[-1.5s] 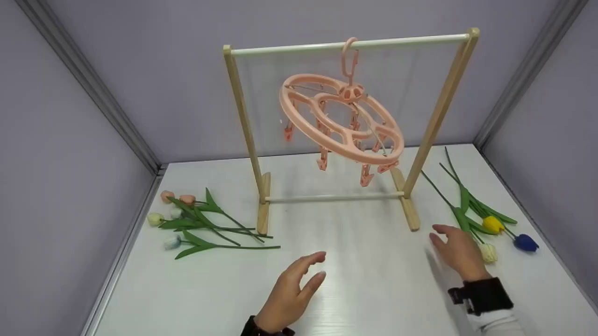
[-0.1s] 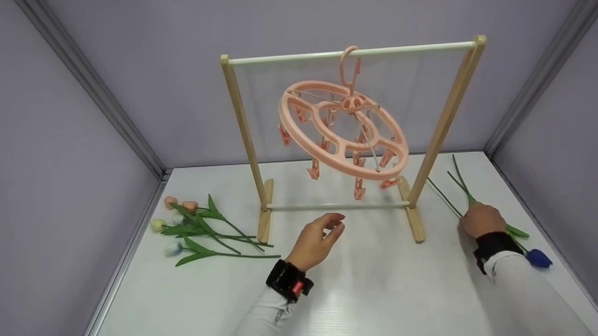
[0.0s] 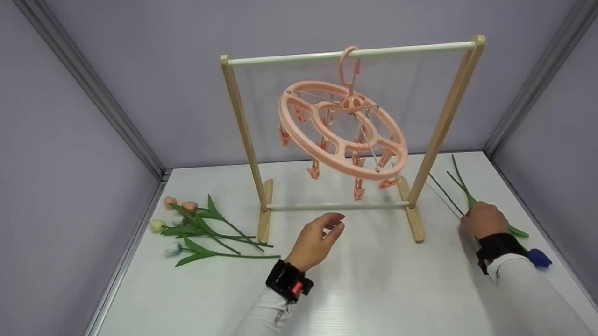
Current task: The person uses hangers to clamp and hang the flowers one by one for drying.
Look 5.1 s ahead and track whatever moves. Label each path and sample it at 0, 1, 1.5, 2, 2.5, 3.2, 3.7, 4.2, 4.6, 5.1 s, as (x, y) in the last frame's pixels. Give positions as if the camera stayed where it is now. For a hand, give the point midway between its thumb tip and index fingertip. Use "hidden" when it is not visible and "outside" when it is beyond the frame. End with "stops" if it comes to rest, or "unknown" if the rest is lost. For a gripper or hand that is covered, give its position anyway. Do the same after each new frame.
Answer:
white tulip: (462, 215) (443, 234) (399, 257) (356, 269) (338, 263) (328, 262) (319, 249) (322, 236) (324, 220) (335, 212)
left hand: (345, 219) (334, 240) (352, 254) (356, 252) (342, 250) (329, 246) (322, 233) (324, 217) (327, 202) (336, 194)
right hand: (466, 220) (442, 228) (397, 250) (358, 269) (357, 262) (370, 216) (364, 181) (357, 188) stops

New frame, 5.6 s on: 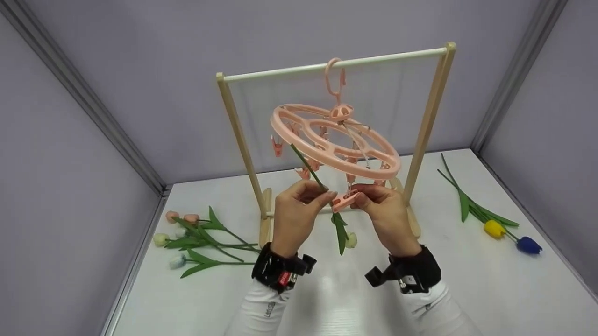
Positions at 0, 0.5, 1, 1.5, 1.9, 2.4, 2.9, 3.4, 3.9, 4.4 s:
white tulip: (335, 211) (340, 212) (338, 207) (346, 203) (355, 198) (361, 191) stops
left hand: (333, 190) (334, 192) (332, 193) (336, 193) (336, 193) (335, 194) (334, 219) (344, 259) (349, 284) (320, 300)
right hand: (352, 189) (349, 192) (349, 194) (364, 196) (370, 198) (385, 202) (414, 211) (452, 204) (466, 193) (466, 201)

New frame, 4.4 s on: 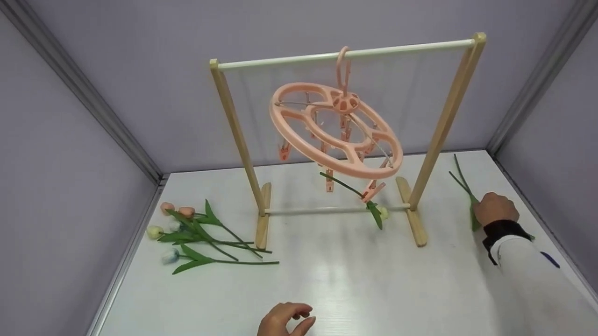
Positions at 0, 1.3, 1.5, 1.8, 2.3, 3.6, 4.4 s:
yellow tulip: (472, 197) (468, 219) (457, 233) (422, 263) (350, 296) (315, 287) (303, 275)
left hand: (316, 310) (324, 300) (326, 298) (343, 283) (356, 266) (323, 255) (315, 245)
right hand: (478, 209) (466, 225) (453, 240) (420, 263) (361, 291) (349, 206) (354, 172)

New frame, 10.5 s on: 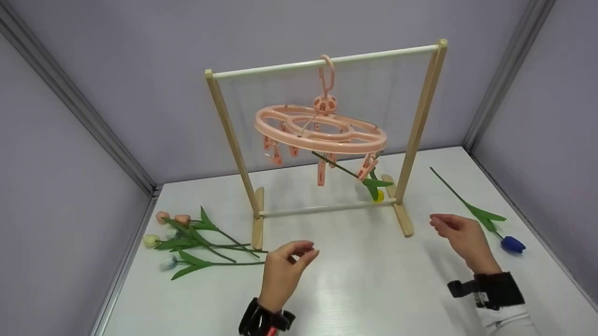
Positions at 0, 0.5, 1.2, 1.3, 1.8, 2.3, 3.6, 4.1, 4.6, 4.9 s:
blue tulip: (470, 206) (470, 206) (468, 206) (468, 206) (471, 201) (474, 191) (343, 256) (324, 259) (314, 254) (309, 255)
left hand: (318, 245) (326, 281) (324, 294) (324, 295) (327, 296) (324, 290) (341, 241) (330, 246) (316, 240) (316, 240)
right hand: (430, 216) (469, 200) (479, 214) (479, 215) (475, 207) (475, 203) (348, 266) (340, 233) (321, 166) (320, 160)

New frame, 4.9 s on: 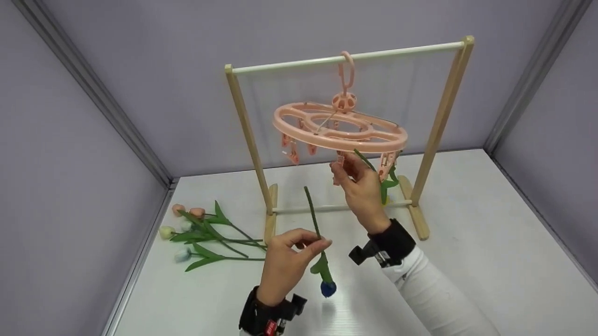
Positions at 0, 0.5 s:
blue tulip: (323, 255) (321, 242)
left hand: (329, 239) (331, 227)

